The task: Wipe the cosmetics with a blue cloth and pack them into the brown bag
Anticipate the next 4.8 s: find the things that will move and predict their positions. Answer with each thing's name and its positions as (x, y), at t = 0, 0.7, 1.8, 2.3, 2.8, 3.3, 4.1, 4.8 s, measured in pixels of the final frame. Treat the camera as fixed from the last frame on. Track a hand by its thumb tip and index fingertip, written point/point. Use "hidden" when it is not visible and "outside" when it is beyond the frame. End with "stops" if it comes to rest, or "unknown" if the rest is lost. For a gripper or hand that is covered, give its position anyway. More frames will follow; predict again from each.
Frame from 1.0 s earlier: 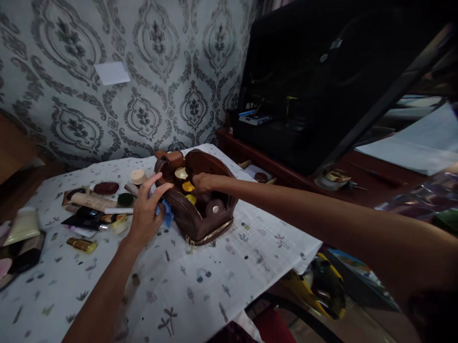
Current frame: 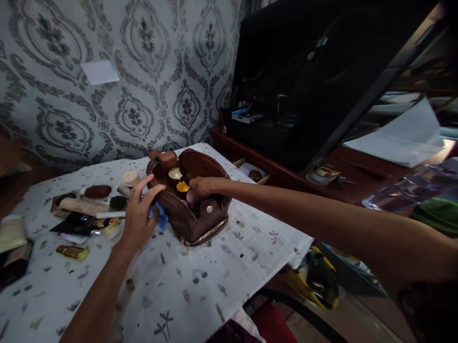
right hand: (193, 209)/(191, 196) (182, 210)/(181, 209) (195, 216)/(191, 194) (191, 208)/(192, 195) unknown

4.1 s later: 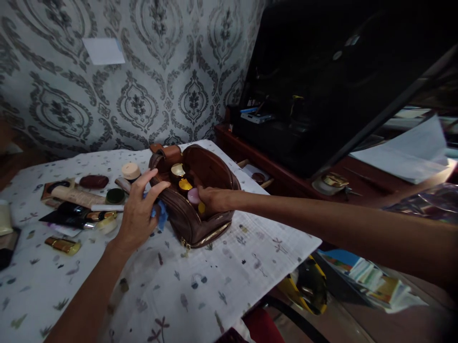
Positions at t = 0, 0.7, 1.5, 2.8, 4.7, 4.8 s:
blue cloth: (161, 214) (161, 215) (160, 214) (159, 215) (139, 214) (131, 217)
left hand: (152, 201)/(169, 183) (151, 203)/(168, 184) (151, 203)/(169, 183) (150, 203)/(169, 183) (127, 211)/(142, 184) (120, 214)/(134, 187)
right hand: (205, 221)/(196, 190) (174, 190)/(186, 178) (190, 205)/(199, 208) (198, 220)/(201, 206) unknown

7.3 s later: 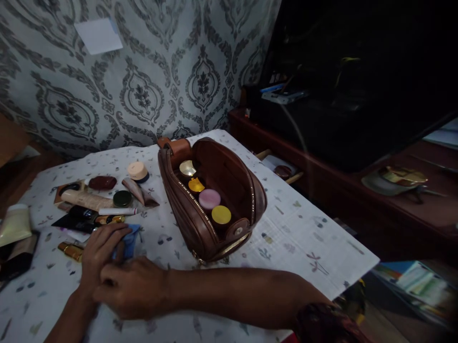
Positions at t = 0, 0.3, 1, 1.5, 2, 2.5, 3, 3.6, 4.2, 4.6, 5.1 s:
blue cloth: (130, 241) (131, 239) (125, 239) (121, 219) (124, 218) (121, 221) (125, 228) (112, 235) (125, 235) (121, 232) (115, 235)
small jar with dark green lid: (122, 199) (122, 199) (122, 199) (122, 199) (126, 197) (124, 207) (132, 215) (132, 226) (138, 235) (135, 236) (131, 237)
left hand: (123, 238)/(132, 233) (122, 236)/(134, 231) (115, 235)/(127, 232) (121, 196)/(117, 187) (129, 201)/(124, 194) (131, 212)/(129, 195) (125, 210)/(129, 209) (103, 205)/(113, 216) (130, 231)/(132, 218) (118, 222)/(125, 218) (112, 227)/(118, 218)
right hand: (105, 289)/(107, 293) (102, 299)/(108, 306) (109, 285)/(91, 302) (121, 260)/(108, 269) (123, 256)/(112, 259) (130, 243)/(127, 227) (138, 235)/(137, 214) (134, 240)/(125, 218) (126, 243)/(127, 234) (126, 246)/(128, 235) (122, 250)/(124, 233)

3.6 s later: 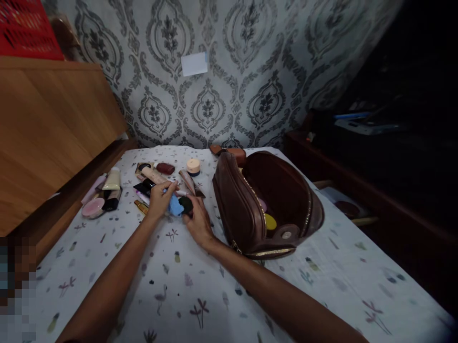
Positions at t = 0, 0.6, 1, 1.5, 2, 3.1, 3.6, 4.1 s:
blue cloth: (175, 205) (182, 209) (180, 206) (175, 206) (171, 217) (176, 208) (179, 209) (175, 207)
left hand: (176, 181)/(177, 192) (187, 207)/(188, 199) (180, 198)/(184, 197) (175, 199)/(178, 195) (175, 204)/(179, 200) (186, 215)/(183, 198) (188, 215)/(183, 197) (187, 209)/(180, 206)
right hand: (185, 216)/(183, 197) (179, 216)/(181, 209) (178, 218)/(181, 211) (176, 219)/(179, 208) (177, 219)/(181, 203) (186, 205)/(185, 199) (186, 203)/(193, 202) (186, 205)/(192, 199)

